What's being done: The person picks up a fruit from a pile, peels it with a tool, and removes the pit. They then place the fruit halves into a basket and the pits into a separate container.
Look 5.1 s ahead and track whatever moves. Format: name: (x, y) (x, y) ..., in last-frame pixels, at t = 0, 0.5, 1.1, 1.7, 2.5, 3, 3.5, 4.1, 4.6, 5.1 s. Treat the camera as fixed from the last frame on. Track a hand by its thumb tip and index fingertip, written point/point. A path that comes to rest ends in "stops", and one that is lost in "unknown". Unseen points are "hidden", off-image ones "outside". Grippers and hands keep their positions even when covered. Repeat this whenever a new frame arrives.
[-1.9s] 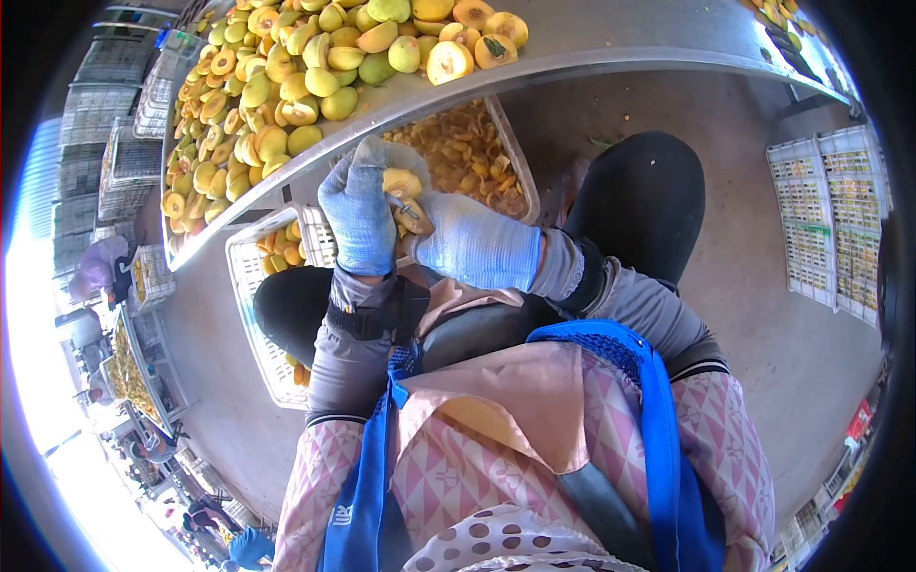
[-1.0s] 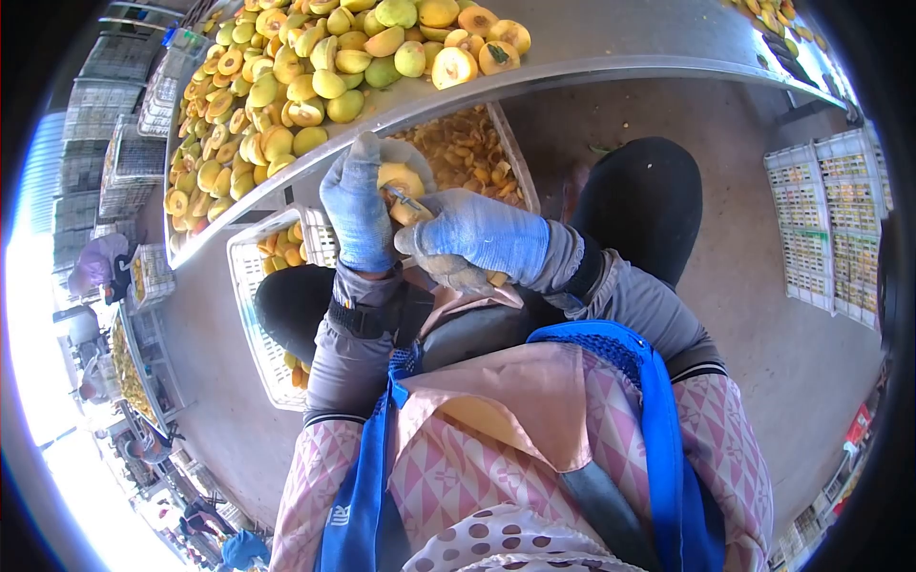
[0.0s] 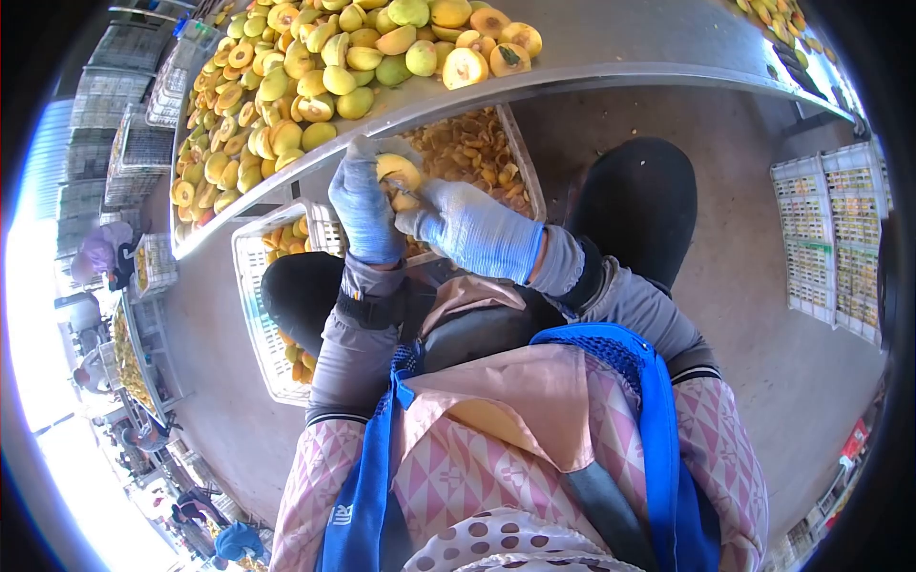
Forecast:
wooden-handled peeling tool: (409, 199) (403, 197) (375, 189) (416, 204) (455, 129) (420, 147) (414, 172) (416, 178) (419, 187) (426, 190)
yellow peach half: (398, 173) (393, 170) (336, 180) (245, 315) hidden hidden hidden hidden hidden hidden
yellow peach half: (464, 69) (464, 69) (464, 69) (464, 69) (429, 64) (392, 133) (397, 147) (403, 155) stops
left hand: (354, 142)/(393, 146) (341, 144)/(374, 146) (287, 162)/(324, 143) (224, 271)/(224, 272) (437, 66)/(427, 44) (377, 119)/(377, 100) (380, 129)/(388, 115) (381, 131)/(393, 122) (385, 131)/(400, 122) (394, 126)/(414, 126)
right hand: (403, 218)/(399, 198) (397, 215)/(397, 217) (379, 208)/(374, 221) (410, 223)/(421, 215) (449, 155)/(462, 143) (414, 170)/(438, 157) (415, 199)/(439, 174) (423, 205)/(441, 180) (419, 210)/(436, 187) (419, 214)/(427, 187)

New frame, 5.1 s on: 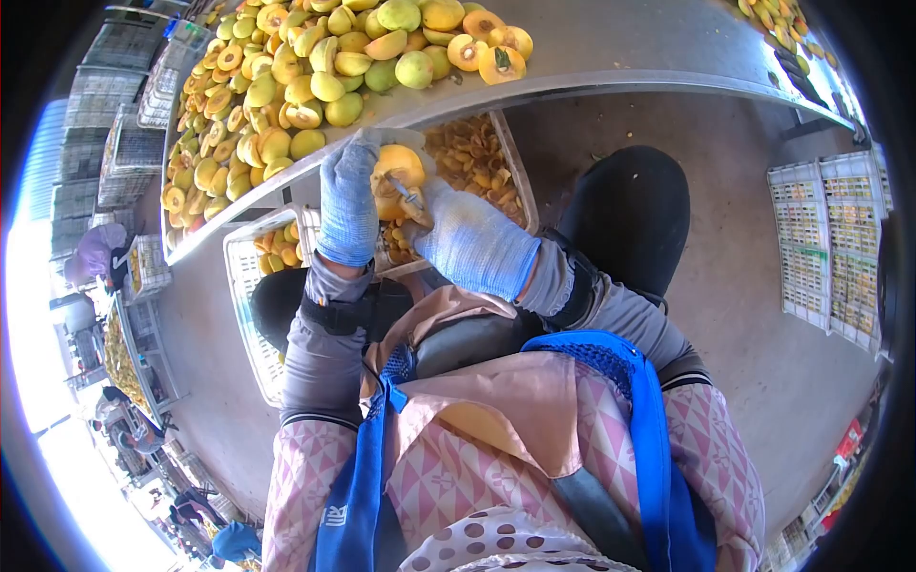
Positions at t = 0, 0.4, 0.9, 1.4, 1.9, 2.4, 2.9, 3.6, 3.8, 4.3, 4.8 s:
wooden-handled peeling tool: (415, 207) (414, 212) (416, 215) (416, 220) (419, 216) (414, 215) (417, 203) (424, 230) (397, 210) (413, 217) (422, 212)
yellow peach half: (396, 176) (396, 181) (406, 178) (409, 183) (411, 182) (410, 183) (404, 172) (362, 203) (351, 211) (222, 325) hidden
left hand: (381, 143)/(402, 142) (373, 144)/(399, 148) (378, 142)/(404, 148) (390, 147)/(412, 152) (391, 152)/(410, 156) (392, 151)/(408, 150) (382, 152)/(388, 144) (318, 181)/(352, 156) (311, 188)/(338, 166) (207, 309)/(209, 298) (412, 206)/(414, 189)
right hand: (408, 232)/(417, 204) (417, 235)/(422, 214) (417, 237)/(416, 224) (426, 241)/(420, 217) (417, 239)/(411, 211) (406, 255)/(411, 256) (407, 223)/(409, 198) (412, 205)/(407, 249) (393, 231)/(403, 228) (415, 241)/(435, 213) (420, 234)/(435, 208)

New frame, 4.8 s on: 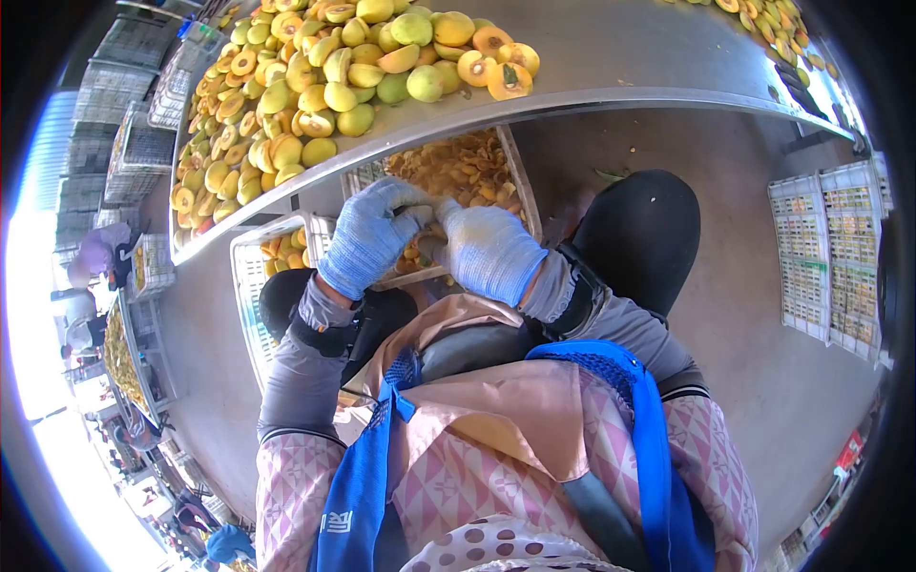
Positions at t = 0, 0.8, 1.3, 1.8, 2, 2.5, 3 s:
wooden-handled peeling tool: (431, 222) (453, 189) (454, 189) (501, 154) (518, 140) (483, 141) (426, 180)
peach half with leaf: (510, 82) (510, 82) (510, 82) (514, 80) (517, 82) (449, 156) (391, 183)
left hand: (421, 216)/(424, 200) (446, 171)/(450, 172) (433, 166)/(438, 174) (510, 78)/(510, 55) (517, 79)/(513, 57) (462, 172)/(455, 127) (389, 175)/(384, 145)
right hand: (429, 243)/(443, 218) (479, 200)/(480, 192) (465, 203)/(476, 187) (483, 168)/(510, 140) (499, 152)/(523, 133) (461, 159)/(476, 135) (412, 206)/(437, 186)

